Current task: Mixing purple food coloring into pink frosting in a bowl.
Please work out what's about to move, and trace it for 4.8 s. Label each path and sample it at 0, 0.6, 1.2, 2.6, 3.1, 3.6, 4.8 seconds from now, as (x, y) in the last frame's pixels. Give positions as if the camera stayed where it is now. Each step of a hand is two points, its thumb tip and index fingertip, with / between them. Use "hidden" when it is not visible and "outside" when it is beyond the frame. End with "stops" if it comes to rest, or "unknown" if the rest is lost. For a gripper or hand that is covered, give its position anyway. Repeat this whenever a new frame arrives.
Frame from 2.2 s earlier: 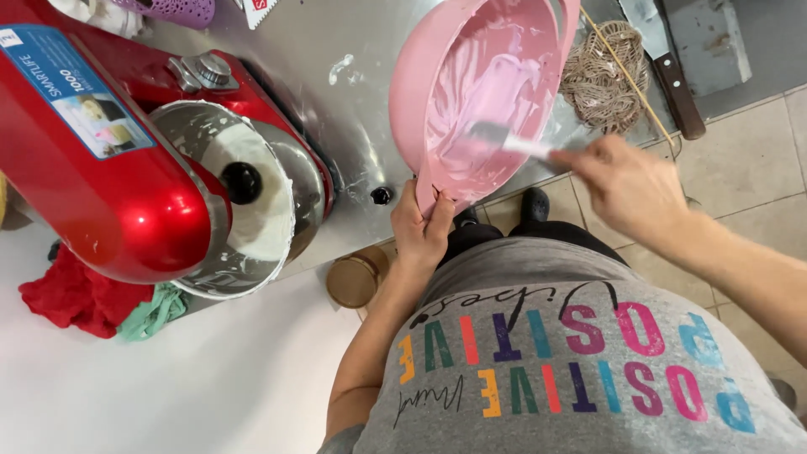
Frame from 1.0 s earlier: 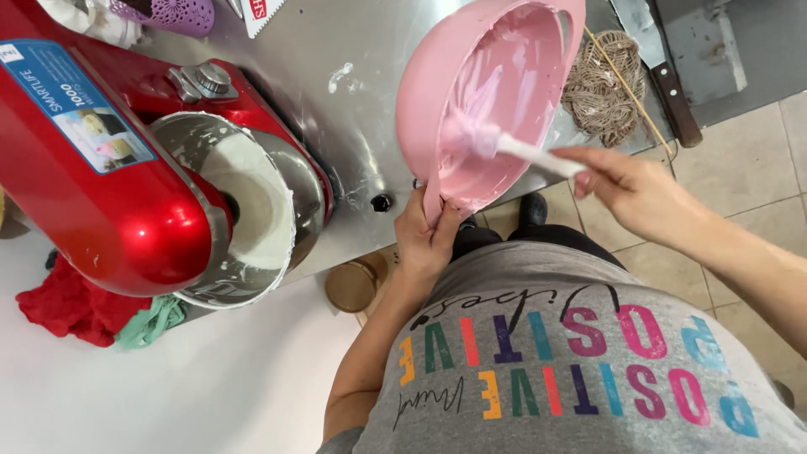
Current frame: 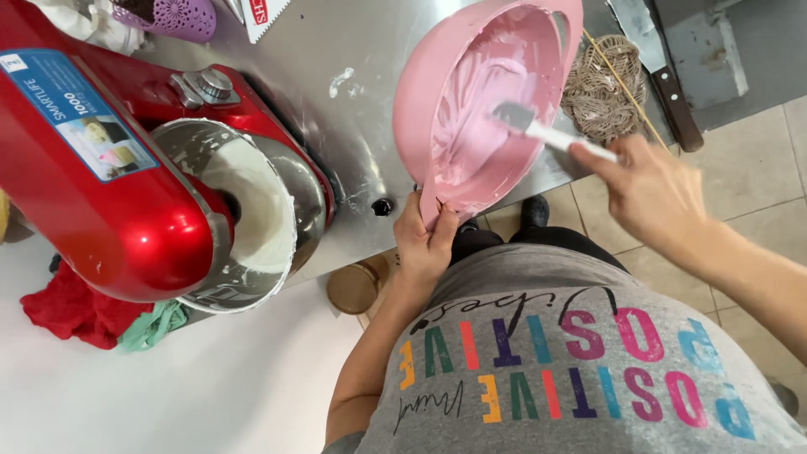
white-handled spatula: (552, 136) (564, 42) (516, 160) (540, 120) (509, 195) (543, 88) (558, 68)
right hand: (605, 170)/(573, 147) (647, 91)/(605, 49) (574, 183)/(547, 163) (606, 148)/(578, 131) (556, 206)/(534, 195) (600, 127)/(577, 105) (620, 100)/(603, 78)

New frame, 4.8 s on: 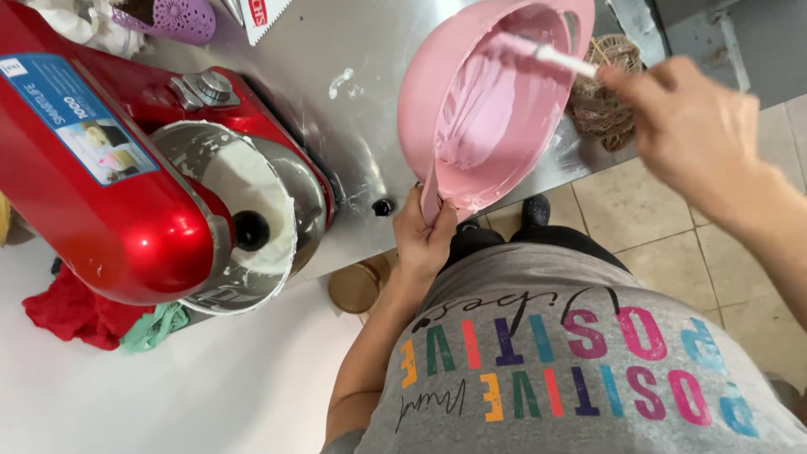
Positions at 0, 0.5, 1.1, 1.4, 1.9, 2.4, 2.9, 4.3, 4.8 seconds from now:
pink mixing bowl with frosting: (493, 101) (492, 93) (480, 89) (490, 91) (485, 90) (486, 88) (482, 87) (479, 93) (469, 96)
white-handled spatula: (564, 61) (497, 177) (528, 135) (499, 134) (520, 18) (516, 66) (556, 31) (482, 179) (507, 115)
left hand: (448, 203)/(435, 208) (449, 198)/(436, 209) (418, 176)/(406, 175) (415, 173)/(403, 178) (420, 173)/(410, 180) (419, 172)/(411, 179) (424, 173)/(418, 177) (433, 187)/(421, 198) (426, 187)/(417, 196)
right hand: (627, 94)/(610, 71) (537, 193)/(523, 181) (579, 146)/(550, 134) (531, 129)/(528, 130) (553, 20)/(563, 25) (560, 93)/(546, 65) (642, 52)/(595, 22) (510, 193)/(503, 188) (545, 148)/(536, 127)

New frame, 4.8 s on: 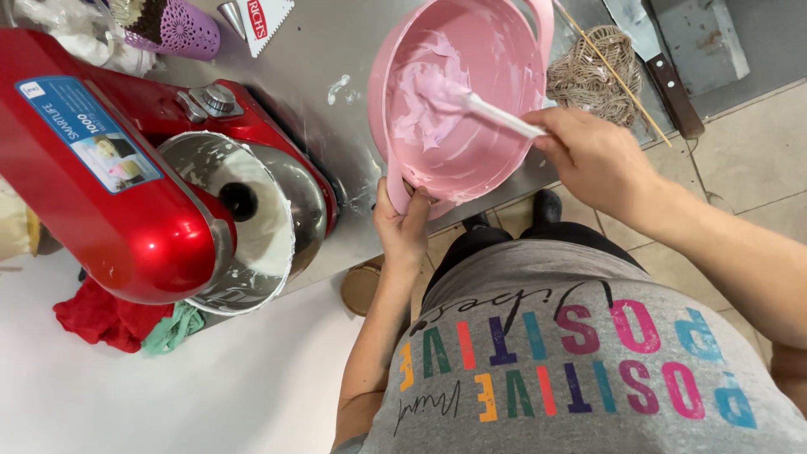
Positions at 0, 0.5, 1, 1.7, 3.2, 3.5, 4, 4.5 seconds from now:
pink mixing bowl with frosting: (459, 98) (464, 101) (465, 94) (467, 99) (471, 96) (467, 101) (466, 96) (445, 76)
white-handled spatula: (497, 115) (518, 112) (499, 172) (489, 165) (507, 167) (519, 163) (547, 99) (525, 85)
left hand: (421, 189)/(413, 199) (424, 189)/(414, 199) (428, 190)/(415, 199) (434, 195)/(420, 206) (426, 191)/(413, 201) (423, 191)/(411, 201) (417, 188)/(408, 196) (390, 157)/(365, 137)
right hand: (536, 145)/(527, 125) (556, 143)/(547, 138) (542, 185)/(532, 173) (538, 177)/(520, 164) (560, 166)/(541, 161) (574, 160)/(548, 155) (609, 125)/(576, 108) (554, 99)/(539, 86)

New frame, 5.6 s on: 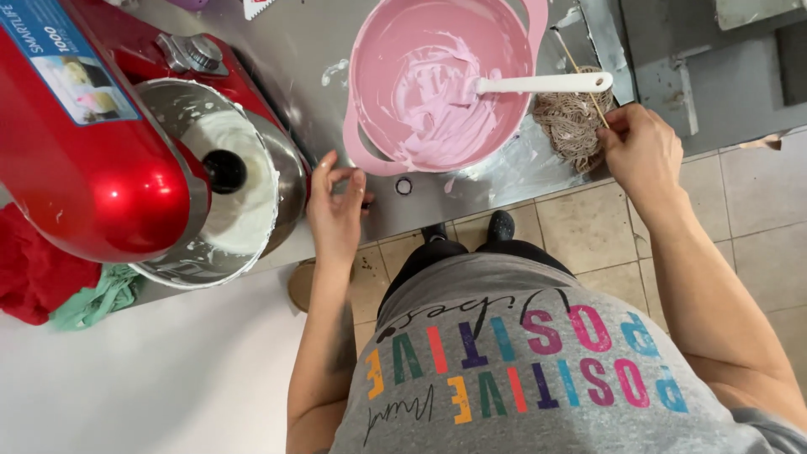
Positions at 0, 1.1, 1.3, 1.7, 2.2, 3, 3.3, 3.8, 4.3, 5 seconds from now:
pink mixing bowl with frosting: (444, 79) (465, 111) (464, 110) (470, 111) (475, 114) stops
wooden skewer: (585, 83) (515, 174) (516, 173) (517, 175) (506, 179) (510, 159) (498, 165) (496, 175) (510, 189) (505, 180)
left hand: (357, 175)/(334, 154) (403, 192)/(383, 161) (404, 195)/(384, 164) (407, 199)/(387, 168) (410, 204)/(389, 171) (410, 206)/(388, 174) stops
right hand: (606, 133)/(610, 126) (573, 190)/(567, 176) (565, 188)/(554, 174) (570, 187)/(563, 174) (559, 187)/(547, 174) (572, 179)/(552, 166) (570, 189)/(538, 170) (563, 194)/(539, 178) (564, 207)/(550, 195) (568, 194)/(553, 182)

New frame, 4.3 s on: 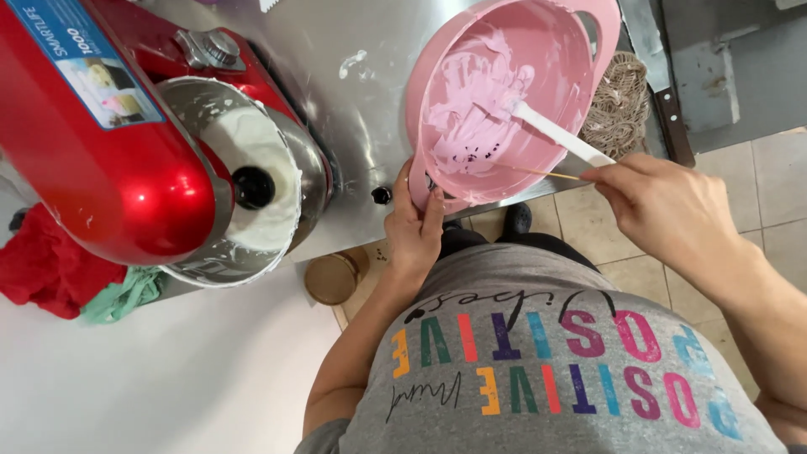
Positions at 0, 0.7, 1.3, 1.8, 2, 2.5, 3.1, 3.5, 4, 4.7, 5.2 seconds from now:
wooden skewer: (542, 173) (537, 164) (526, 188) (527, 193) (530, 186) (526, 190) (530, 189) (529, 190) (531, 190) (530, 195) (528, 200)
right hand: (599, 191)/(584, 179) (604, 177)/(587, 165) (591, 200)/(564, 187) (583, 213)/(565, 195) (587, 202)/(574, 190) (581, 206)/(567, 194) (592, 208)/(567, 190) (592, 208)/(561, 191) (590, 209)/(558, 192) (607, 218)/(561, 198) (593, 222)/(557, 204)

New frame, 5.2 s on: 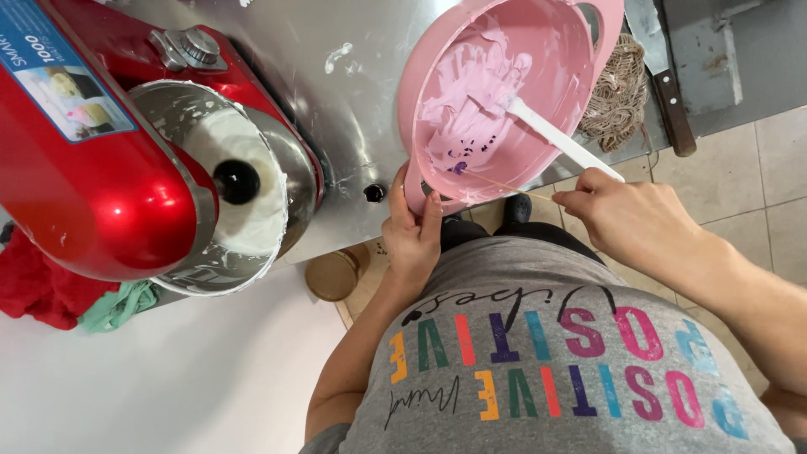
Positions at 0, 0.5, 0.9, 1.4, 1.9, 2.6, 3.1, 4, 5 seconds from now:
pink mixing bowl with frosting: (502, 95) (500, 96) (502, 96) (502, 96) (500, 97) (502, 97) (479, 95) (470, 86) (468, 88)
wooden skewer: (526, 192) (525, 195) (526, 191) (527, 186) (529, 183) (530, 184) (621, 136) (632, 48) (629, 43)
left hand: (433, 196)/(405, 166) (434, 198)/(404, 169) (434, 198)/(405, 169) (435, 198)/(405, 170) (434, 198)/(404, 169) (435, 197)/(404, 169) (418, 195)/(395, 167) (411, 183)/(383, 162) (409, 186)/(382, 163)
right hand: (593, 213)/(556, 194) (598, 216)/(560, 203) (611, 212)/(553, 189) (600, 201)/(555, 191) (598, 201)/(562, 190) (600, 200)/(564, 194) (664, 158)/(655, 141) (657, 82)/(650, 62) (663, 77)/(647, 63)

